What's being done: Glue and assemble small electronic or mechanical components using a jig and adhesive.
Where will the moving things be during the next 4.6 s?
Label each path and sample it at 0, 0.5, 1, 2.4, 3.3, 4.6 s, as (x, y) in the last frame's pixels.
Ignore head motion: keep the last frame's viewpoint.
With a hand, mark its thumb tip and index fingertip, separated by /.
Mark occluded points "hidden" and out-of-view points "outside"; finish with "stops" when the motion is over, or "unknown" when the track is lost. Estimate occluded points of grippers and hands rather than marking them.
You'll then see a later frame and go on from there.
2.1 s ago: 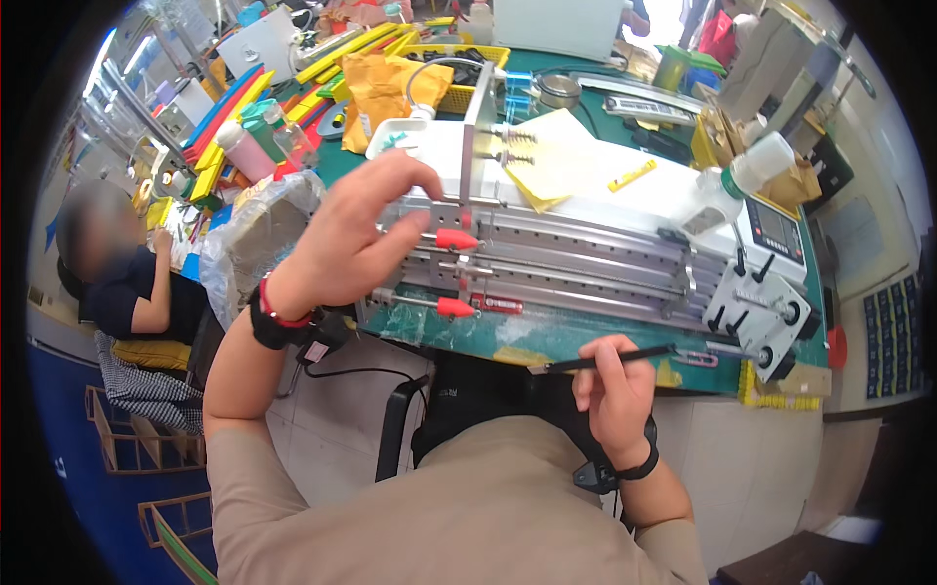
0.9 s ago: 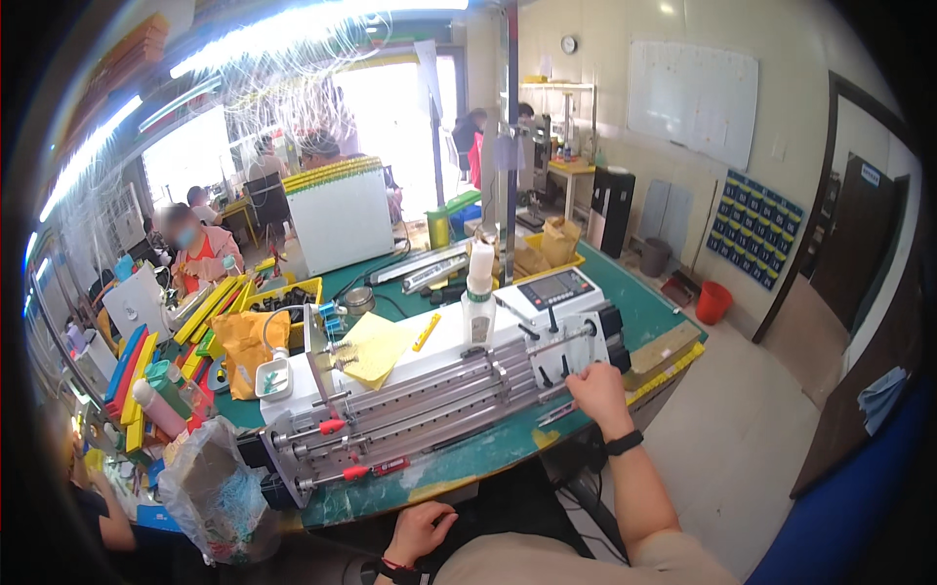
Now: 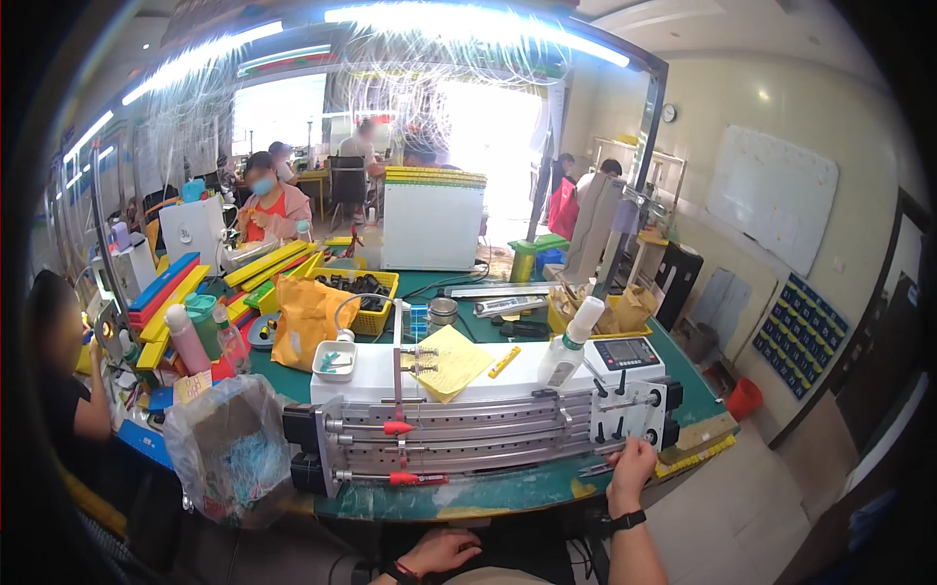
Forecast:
left hand: (479, 551)/(478, 545) (483, 552)/(482, 545) (494, 550)/(502, 538) (628, 495)/(650, 473) (521, 552)/(529, 542) (510, 556)/(514, 536)
right hand: (629, 438)/(626, 444) (608, 455)/(603, 457) (594, 461)/(591, 464) (671, 483)/(673, 485) (639, 406)/(640, 424) (627, 402)/(620, 404)

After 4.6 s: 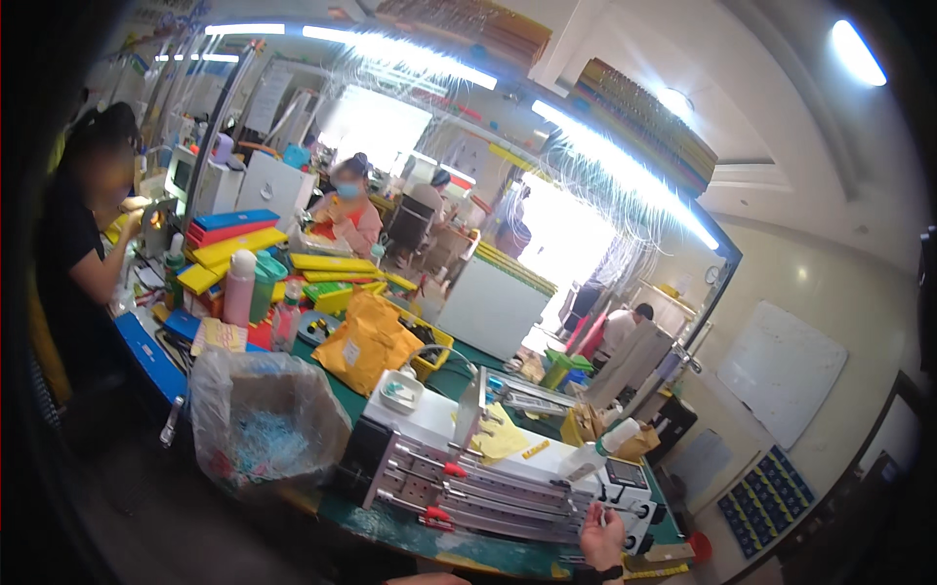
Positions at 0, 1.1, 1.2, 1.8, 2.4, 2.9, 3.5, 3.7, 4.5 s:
yellow notched card with labels: (659, 572) (659, 572) (659, 572) (659, 572) (659, 572) (659, 572) (659, 572) (659, 572) (636, 577)
left hand: outside (498, 536)/(484, 528) (506, 539)/(495, 530) (630, 584)/(626, 584) (580, 573)/(608, 565) (597, 583)/(610, 573) outside outside (652, 568)/(649, 547)
right hand: (611, 510)/(604, 510) (532, 538)/(527, 548) (528, 540)/(522, 550) outside (608, 580)/(609, 582) (693, 564)/(688, 563) (812, 518)/(805, 515) (830, 532)/(822, 534) (666, 563)/(666, 565)

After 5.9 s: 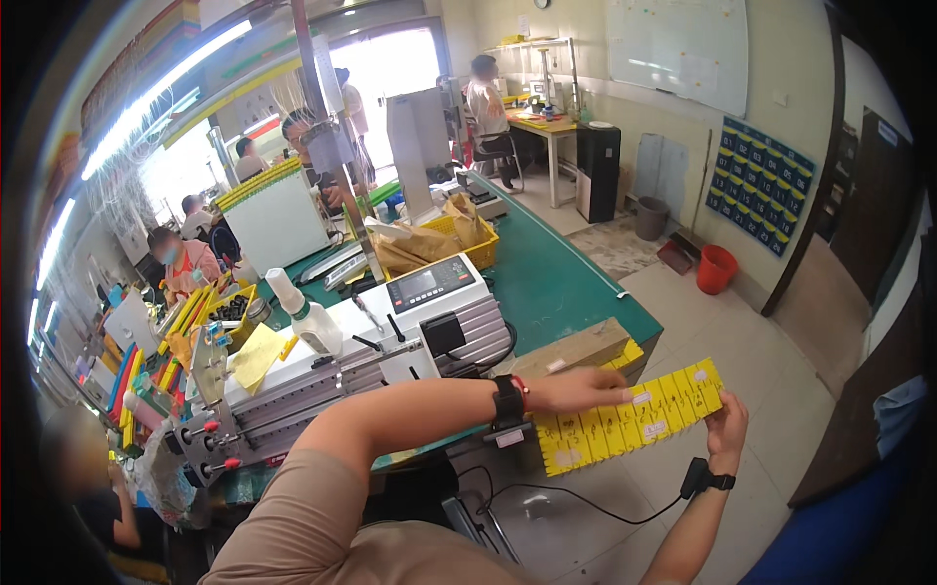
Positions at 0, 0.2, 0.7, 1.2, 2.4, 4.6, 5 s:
yellow notched card with labels: (630, 418) (618, 439) (687, 485) (727, 509) (770, 483) (564, 242) (568, 254)
left hand: (622, 397)/(614, 378) (616, 441)/(619, 428) (616, 465)/(618, 452) (262, 395)/(289, 396) (459, 483)/(461, 480) unknown
right hand: (724, 393)/(717, 395) (718, 406)/(717, 402) (706, 461)/(712, 467) (740, 506)/(743, 505) (778, 482)/(786, 481) (575, 264)/(577, 257) (583, 283)/(578, 263)

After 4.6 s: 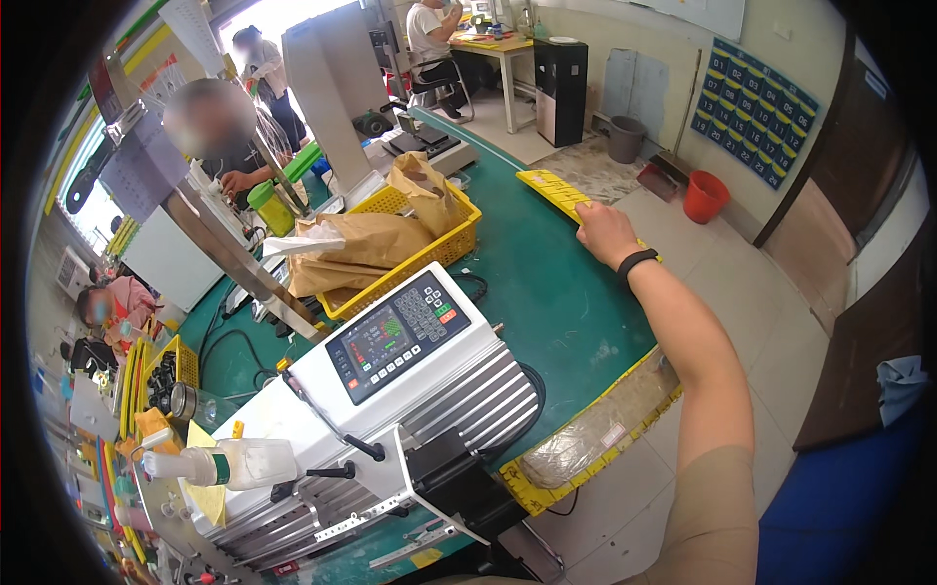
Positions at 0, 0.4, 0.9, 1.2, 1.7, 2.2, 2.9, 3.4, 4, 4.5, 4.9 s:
yellow notched card with labels: (568, 200) (573, 215) (578, 212) (569, 212) (581, 225) (590, 224) stops
right hand: (584, 228)/(585, 219) (597, 253)/(584, 224) (601, 257)/(598, 213) (607, 272)/(606, 221) (618, 291)/(618, 229) (668, 264)/(673, 256) (763, 419)/(764, 419) (681, 392)/(688, 384) (669, 386)/(674, 384) (739, 368)/(736, 365) (791, 510)/(799, 499)

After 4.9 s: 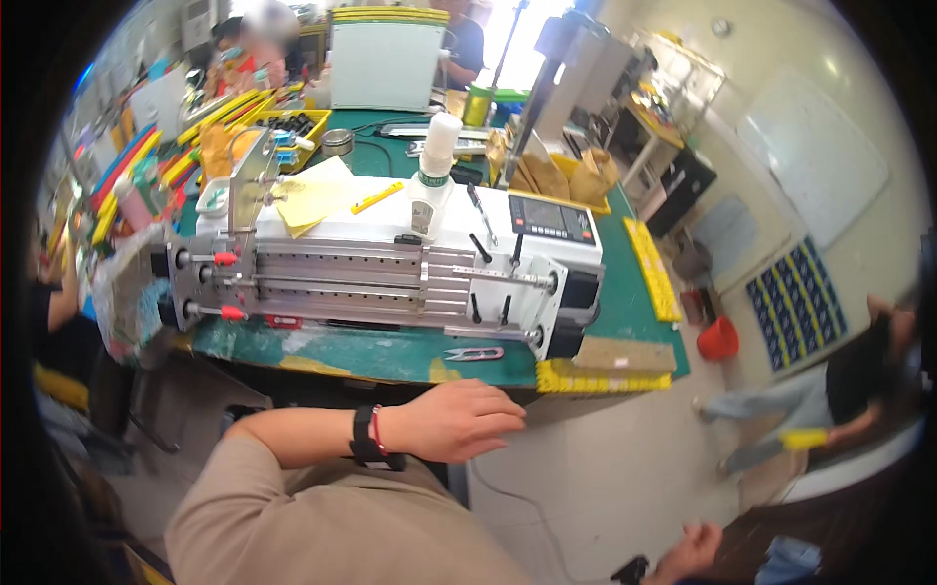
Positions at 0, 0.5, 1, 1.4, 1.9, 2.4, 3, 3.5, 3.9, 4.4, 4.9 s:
thin clear line: hidden (399, 376) (487, 344) (485, 377) (380, 368) (319, 359) (253, 354) (241, 359) (215, 297) (208, 298) (195, 307)
left hand: (499, 447)/(518, 424) (389, 377)/(388, 371) (449, 348)/(457, 340) (459, 383)/(457, 371) (278, 374)/(289, 393) (249, 342)/(253, 336) (239, 382)/(221, 359) (172, 415)/(174, 410) (92, 226)/(114, 192) (138, 124)/(139, 118) (134, 67)/(155, 55)
right hand: (689, 529)/(699, 520) (404, 383)/(406, 386) (523, 345)/(522, 353) (513, 370)/(509, 376) (475, 350)/(470, 355) (421, 371)/(416, 369) (271, 346)/(279, 331) (302, 336)/(310, 324) (291, 323)/(298, 314) (258, 316)/(263, 302) (256, 325)/(252, 323)

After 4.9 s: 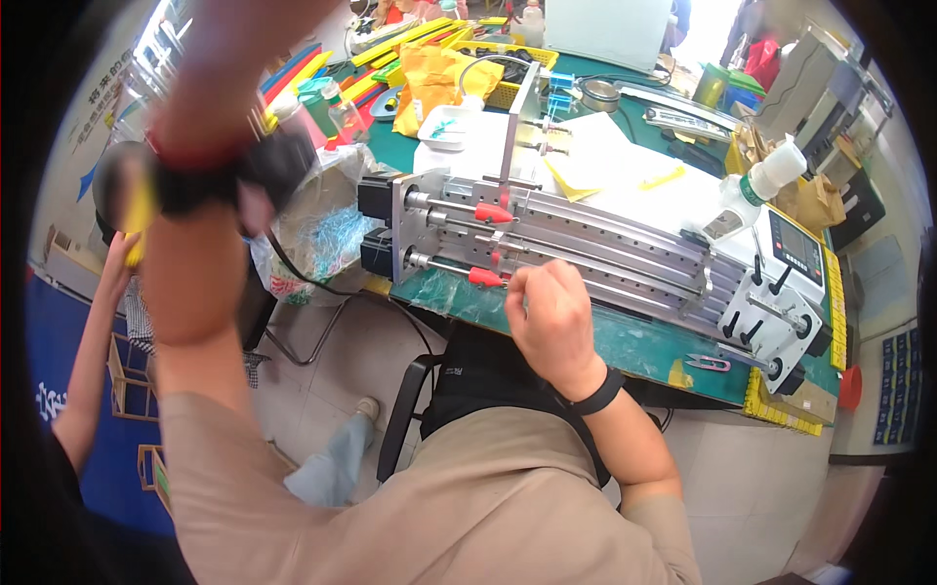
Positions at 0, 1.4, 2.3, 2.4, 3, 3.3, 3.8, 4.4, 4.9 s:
thin clear line: (512, 290) hidden hidden hidden hidden (644, 432) (685, 384) (747, 381) (638, 371)
left hand: outside (501, 294)/(499, 294) (497, 373)/(484, 368) (497, 374)/(484, 368) (599, 431)/(605, 418) (640, 433)/(644, 423) (680, 382)/(678, 379) (756, 344)/(765, 340) (539, 377)/(556, 371)
right hand: (517, 289)/(519, 289) (618, 348)/(604, 361) (795, 437)/(798, 438) (794, 437)/(798, 438) (673, 466)/(679, 463) (636, 439)/(644, 437) (697, 384)/(695, 387) (741, 393)/(733, 399) (741, 309)/(732, 315)

